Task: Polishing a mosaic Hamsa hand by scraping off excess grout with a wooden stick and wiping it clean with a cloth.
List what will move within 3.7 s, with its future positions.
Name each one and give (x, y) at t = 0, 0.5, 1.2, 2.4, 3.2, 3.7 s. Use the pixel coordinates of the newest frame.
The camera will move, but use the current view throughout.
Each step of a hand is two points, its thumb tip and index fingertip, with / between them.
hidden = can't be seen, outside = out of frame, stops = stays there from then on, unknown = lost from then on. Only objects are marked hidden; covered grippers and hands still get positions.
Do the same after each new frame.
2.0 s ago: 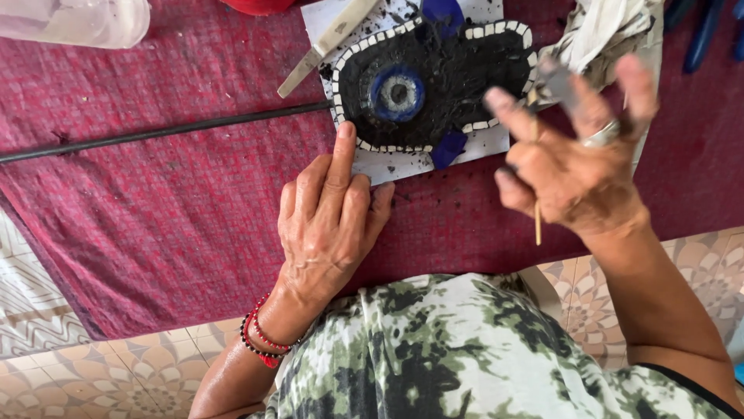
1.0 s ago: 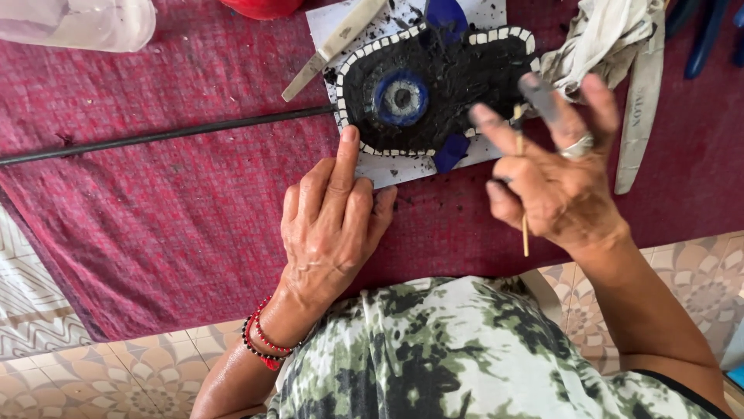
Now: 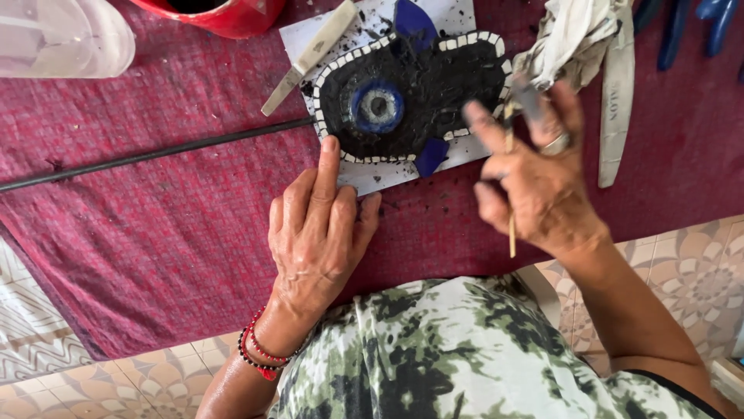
thin wooden stick: (510, 180) (529, 169) (526, 167) (538, 152) (539, 115) (533, 113)
right hand: (469, 176)/(479, 166) (490, 170)/(503, 161) (492, 168)/(510, 161) (506, 137)/(509, 139) (506, 109)/(506, 101) (497, 106)/(501, 100)

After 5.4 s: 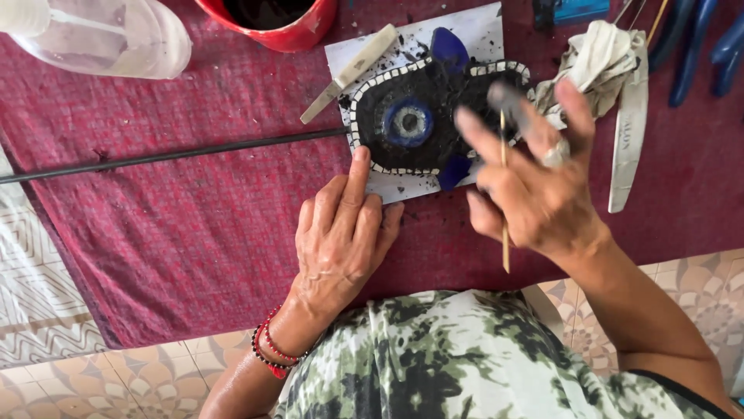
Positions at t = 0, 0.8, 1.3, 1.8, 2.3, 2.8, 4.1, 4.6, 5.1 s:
thin wooden stick: (505, 190) (515, 128) (548, 164) (529, 184) (514, 183) (504, 206) (514, 207) (520, 195) (524, 191)
left hand: (397, 200)/(370, 208) (399, 200)/(371, 208) (398, 200)/(369, 208) (401, 199)/(372, 207) (400, 199)/(373, 209) (432, 217)/(437, 181) (459, 249)/(445, 174) stops
right hand: (471, 188)/(483, 175) (470, 138)/(492, 122) (505, 174)/(538, 112) (507, 216)/(540, 124) (468, 183)/(477, 157) (469, 195)/(471, 186) (478, 200)/(497, 188) (490, 177)/(493, 168) (491, 179)/(495, 173)

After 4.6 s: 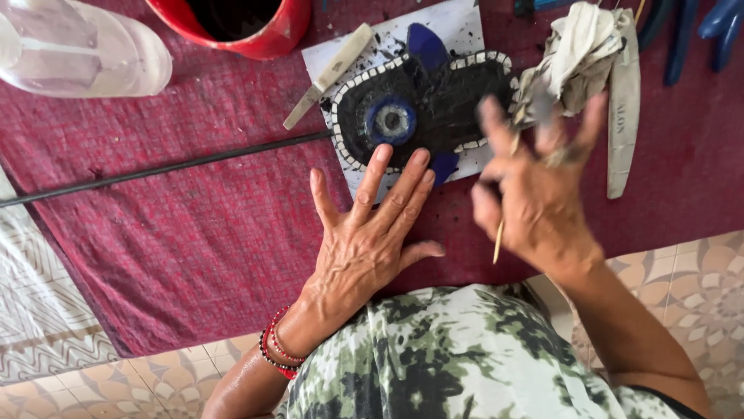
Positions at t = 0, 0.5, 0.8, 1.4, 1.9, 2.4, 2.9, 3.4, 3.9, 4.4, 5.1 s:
thin wooden stick: (508, 186) (512, 182) (468, 218) (474, 211) (500, 189) (474, 214) (483, 196) (524, 191) (487, 182) (469, 200) (495, 158)
left hand: (447, 247)/(431, 170) (446, 246)/(431, 171) (439, 242)/(413, 176) (441, 238)/(401, 168) stops
right hand: (476, 170)/(480, 161) (477, 172)/(482, 165) (429, 225)/(443, 208) (444, 209)/(456, 202) (456, 204)/(476, 182) (438, 215)/(460, 204) (446, 198)/(467, 183) (487, 192)/(495, 185) (446, 192)/(456, 171) (466, 233)/(428, 161) (452, 160)/(467, 145)

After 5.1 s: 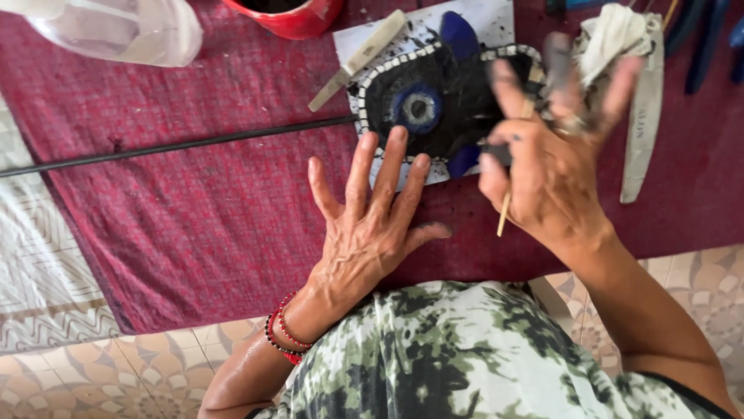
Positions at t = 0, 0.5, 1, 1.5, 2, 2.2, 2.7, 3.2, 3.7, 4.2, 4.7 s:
thin wooden stick: (518, 151) (515, 142) (494, 162) (492, 166) (483, 171) (505, 175) (495, 200) (492, 210) (508, 196) (519, 167) (495, 225)
right hand: (477, 150)/(490, 137) (474, 140)/(487, 120) (454, 168)/(467, 138) (457, 167)/(466, 139) (448, 171)/(461, 148) (474, 173)/(482, 147) (465, 198)/(475, 172) (469, 203)/(476, 185) (485, 191)/(491, 177) (480, 168)/(493, 155) (462, 218)/(468, 209)

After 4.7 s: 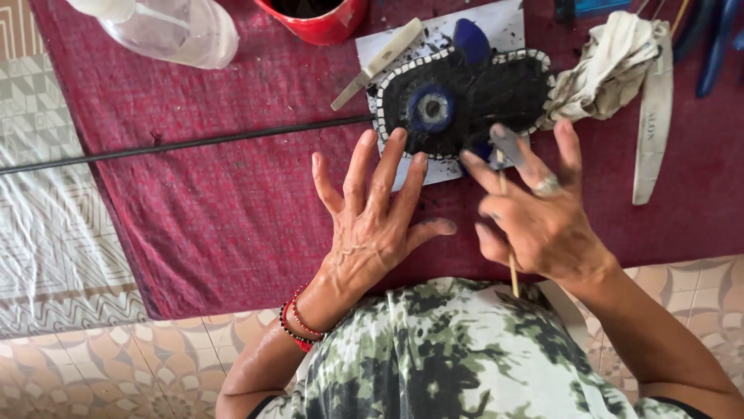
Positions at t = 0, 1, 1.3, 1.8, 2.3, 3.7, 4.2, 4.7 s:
thin wooden stick: (507, 222) (554, 119) stops
stained white cloth: (607, 68) (603, 70) (659, 46) (543, 195) (478, 212) (422, 244) (412, 237) (408, 227)
left hand: (458, 226)/(423, 158) (485, 168)/(490, 146) (482, 165)/(492, 139) (538, 263)/(525, 183) (453, 227)/(447, 203) (405, 272)/(433, 222) (382, 263)/(381, 218) (356, 216)/(383, 209)
right hand: (474, 211)/(480, 204) (589, 93)/(616, 37) (688, 33)/(675, 37) (594, 209)/(679, 179) (527, 200)/(559, 182) (427, 243)/(419, 209) (429, 381)/(428, 263) (404, 357)/(384, 253)

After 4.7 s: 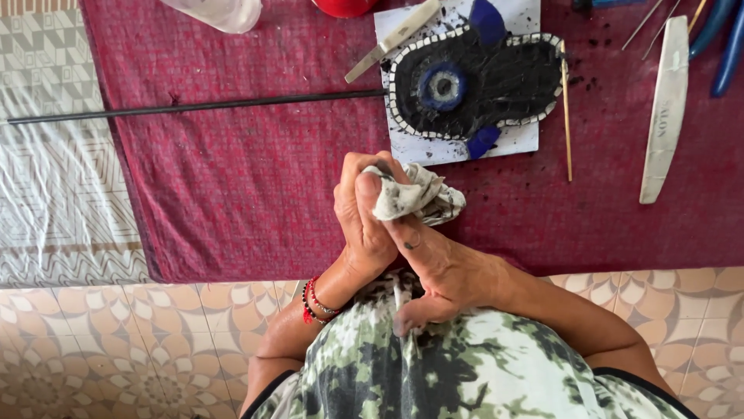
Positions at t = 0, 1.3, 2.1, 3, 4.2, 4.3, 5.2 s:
stained white cloth: (413, 196) (419, 212) (416, 194) (404, 188) (408, 190) stops
left hand: (363, 177)/(390, 178) (428, 180)/(399, 228) (398, 181)/(388, 192) (407, 183)/(380, 203) (410, 182)/(380, 203) stops
right hand: (398, 329)/(387, 221) (427, 263)/(415, 213) (459, 224)/(487, 186) (416, 169)/(447, 150) (423, 167)/(448, 128) (424, 158)/(456, 124) (426, 185)/(457, 156)

